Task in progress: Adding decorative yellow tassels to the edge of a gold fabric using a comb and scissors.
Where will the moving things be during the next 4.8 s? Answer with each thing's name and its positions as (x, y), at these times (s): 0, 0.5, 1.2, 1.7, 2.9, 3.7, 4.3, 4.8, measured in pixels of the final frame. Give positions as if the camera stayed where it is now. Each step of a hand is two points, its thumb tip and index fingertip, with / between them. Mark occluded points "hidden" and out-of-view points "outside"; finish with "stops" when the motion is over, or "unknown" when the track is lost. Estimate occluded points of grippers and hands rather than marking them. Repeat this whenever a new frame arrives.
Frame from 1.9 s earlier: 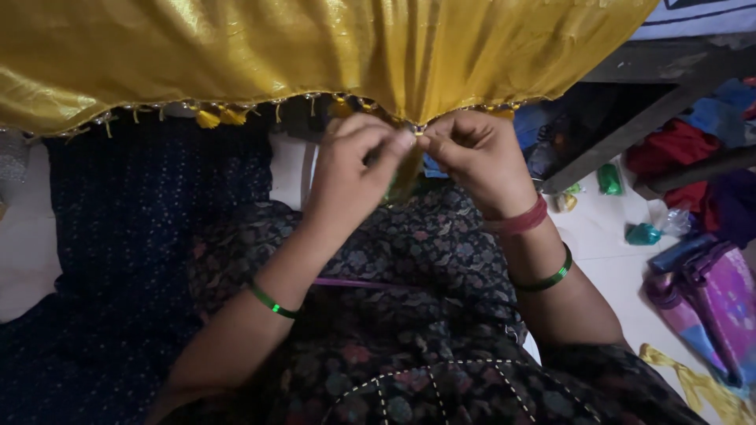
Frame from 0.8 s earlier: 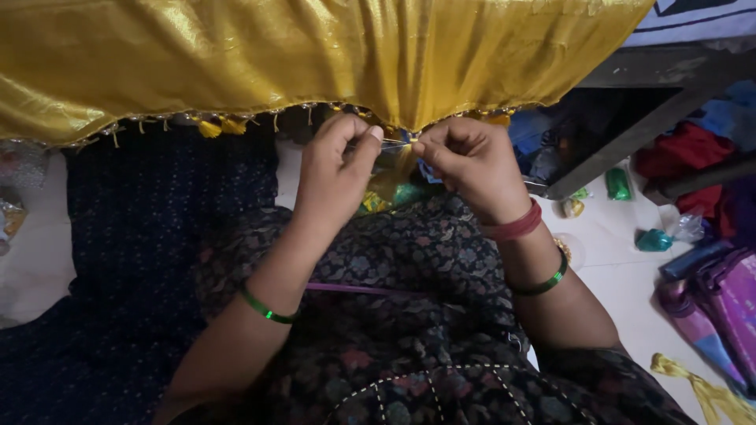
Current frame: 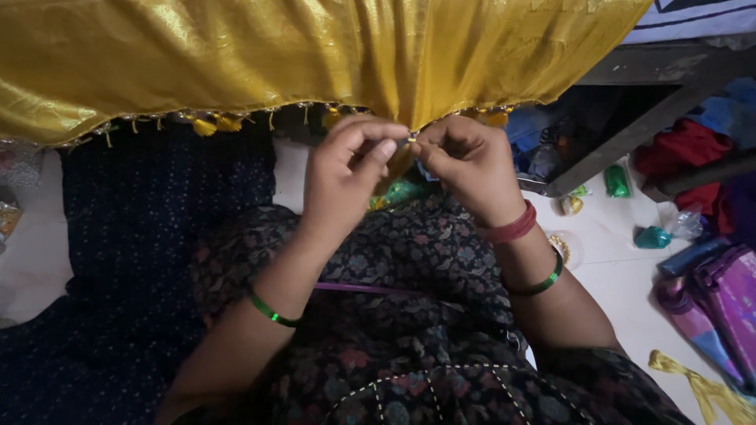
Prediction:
pale gold thread bundle with needle: (399, 165) (412, 166) (406, 160) (401, 190) (410, 156) (400, 167) (405, 177) (409, 186)
left hand: (391, 142)/(399, 136) (405, 157)/(400, 154) (405, 169)/(403, 159) (400, 159)/(395, 159) (418, 182)/(414, 169) (396, 146)/(387, 147) (417, 157)/(415, 152) (406, 155)/(404, 154)
right hand: (419, 150)/(422, 148) (416, 147)/(423, 145) (435, 167)/(412, 152) (413, 169)/(400, 150) (424, 167)/(426, 163) (444, 164)/(420, 153) (431, 174)/(431, 160) (420, 155)/(421, 132)

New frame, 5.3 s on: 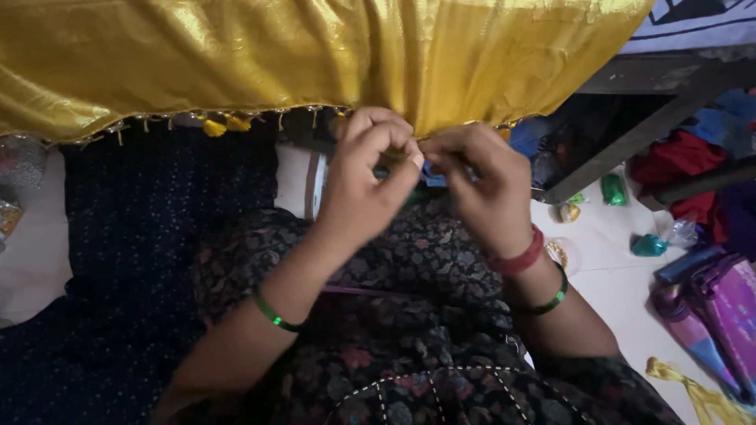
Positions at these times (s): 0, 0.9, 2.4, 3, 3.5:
black-handled scissors: hidden hidden (496, 272) (482, 219) (479, 216)
pale gold thread bundle with needle: (414, 179) (412, 171) (406, 170) (393, 127) (396, 174)
left hand: (416, 157)/(408, 153) (401, 165)/(397, 165) (390, 138)/(390, 141) (380, 133)/(378, 138) (379, 137)/(374, 140)
right hand: (437, 159)/(429, 145) (442, 169)/(444, 165) (512, 326)/(517, 309) (512, 267)/(511, 269) (493, 268)/(506, 263)

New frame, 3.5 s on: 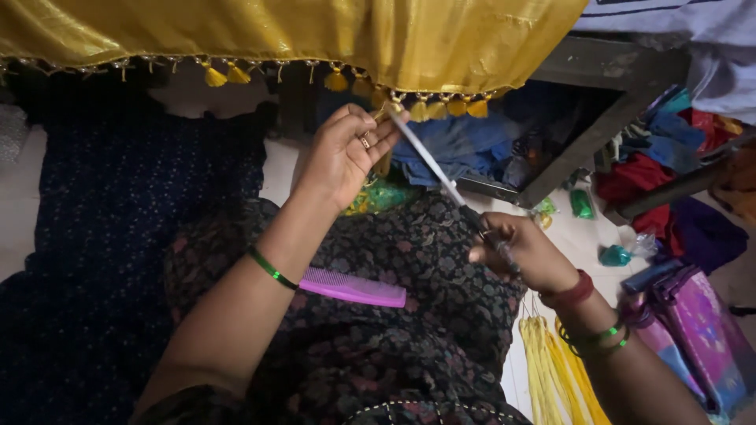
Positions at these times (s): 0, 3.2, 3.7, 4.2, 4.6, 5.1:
gold fabric with tasselled edge: (307, 33) outside outside (353, 8) (442, 38) (442, 38)
black-handled scissors: (461, 203) (477, 293) (477, 293) (477, 293) (477, 293) (494, 331)
pale gold thread bundle with needle: (383, 153) (522, 136) stops
left hand: (367, 120)/(363, 122) outside (223, 38)/(214, 37) (309, 24)/(301, 31) (401, 109)/(396, 115) (527, 124)/(524, 100)

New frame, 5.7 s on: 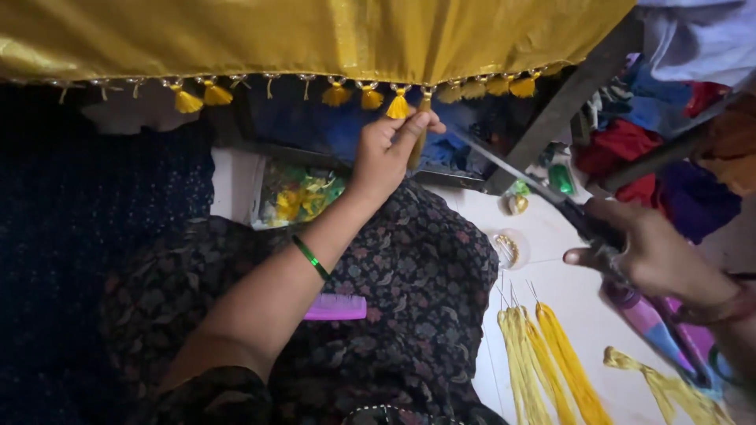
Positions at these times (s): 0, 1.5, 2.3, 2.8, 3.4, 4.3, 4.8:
gold fabric with tasselled edge: (319, 40) (319, 40) (319, 40) (319, 40) (276, 67) (269, 62) (269, 59)
black-handled scissors: (560, 203) (495, 248) (390, 304) stops
pale gold thread bundle with needle: (419, 136) (370, 182) (353, 205) (371, 206) (368, 193) (342, 198) (420, 123)
left hand: (424, 115)/(434, 119) (372, 163)/(381, 166) (316, 183)/(332, 183) (310, 114)/(338, 114) (367, 161)/(369, 158) (370, 162)/(383, 148) (376, 157)/(387, 162)
right hand: (562, 258)/(583, 225) (524, 282)/(509, 265) (409, 233)/(400, 219) (394, 205)/(398, 199) (383, 164)/(380, 154) (407, 112)/(406, 109) (564, 74)/(567, 31)

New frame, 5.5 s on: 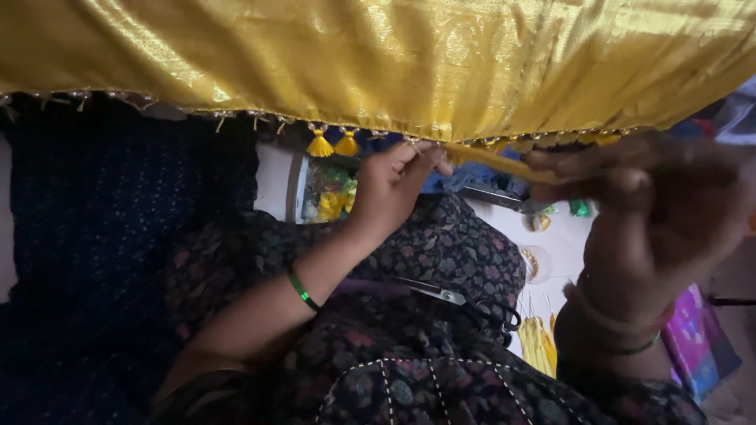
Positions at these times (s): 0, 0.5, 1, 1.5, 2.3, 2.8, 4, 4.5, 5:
gold fabric with tasselled edge: (366, 65) (382, 64) (382, 64) (382, 64) (432, 92) (398, 61) (381, 52) (397, 46) (397, 46)
pink plastic comb: (369, 288) (369, 288) (369, 288) (369, 288) (330, 273) (384, 231) (455, 185) (393, 273) (393, 273)
pale gold thread bundle with needle: (494, 162) (449, 195) (424, 167) (423, 169) (413, 148) (418, 156) (410, 153) (416, 151) (420, 174)
left hand: (435, 154)/(444, 162) (418, 165)/(427, 157) (421, 161)/(434, 166) (400, 151)/(403, 142) (434, 129)/(440, 135) (432, 120)/(440, 134) (423, 127)/(431, 137) (416, 161)/(420, 165) (420, 140)/(422, 142)
right hand: (628, 161)/(648, 146) (504, 261)/(501, 255) (444, 198)/(441, 185) (430, 158)/(413, 175) (374, 282)/(361, 268) (455, 227)/(432, 211) (488, 193)/(467, 177) (440, 191)/(437, 185) (435, 156)/(417, 170)

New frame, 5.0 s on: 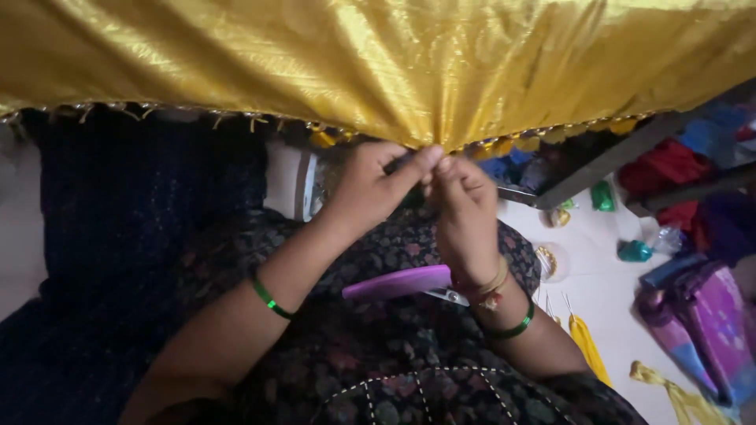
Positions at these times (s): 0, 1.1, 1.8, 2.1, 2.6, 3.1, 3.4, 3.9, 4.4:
pale gold thread bundle with needle: (431, 183) (430, 183) (444, 171) (438, 171) (436, 200) (431, 189) (425, 179) (442, 179) (440, 178)
left hand: (430, 149)/(433, 151) (433, 165)/(447, 173) (447, 156)/(458, 162) (435, 174)/(435, 167) (445, 166)/(453, 164) (443, 164)/(446, 161) (437, 161)/(435, 155) (437, 162)/(450, 166) (440, 160)/(454, 166)
right hand: (447, 165)/(429, 178) (447, 210)/(437, 209) (442, 183)/(439, 184) (453, 157)/(446, 158) (453, 177)/(434, 186) (624, 80)/(646, 65) (599, 72)/(605, 86) (491, 233)/(479, 231) (480, 221)/(479, 201)

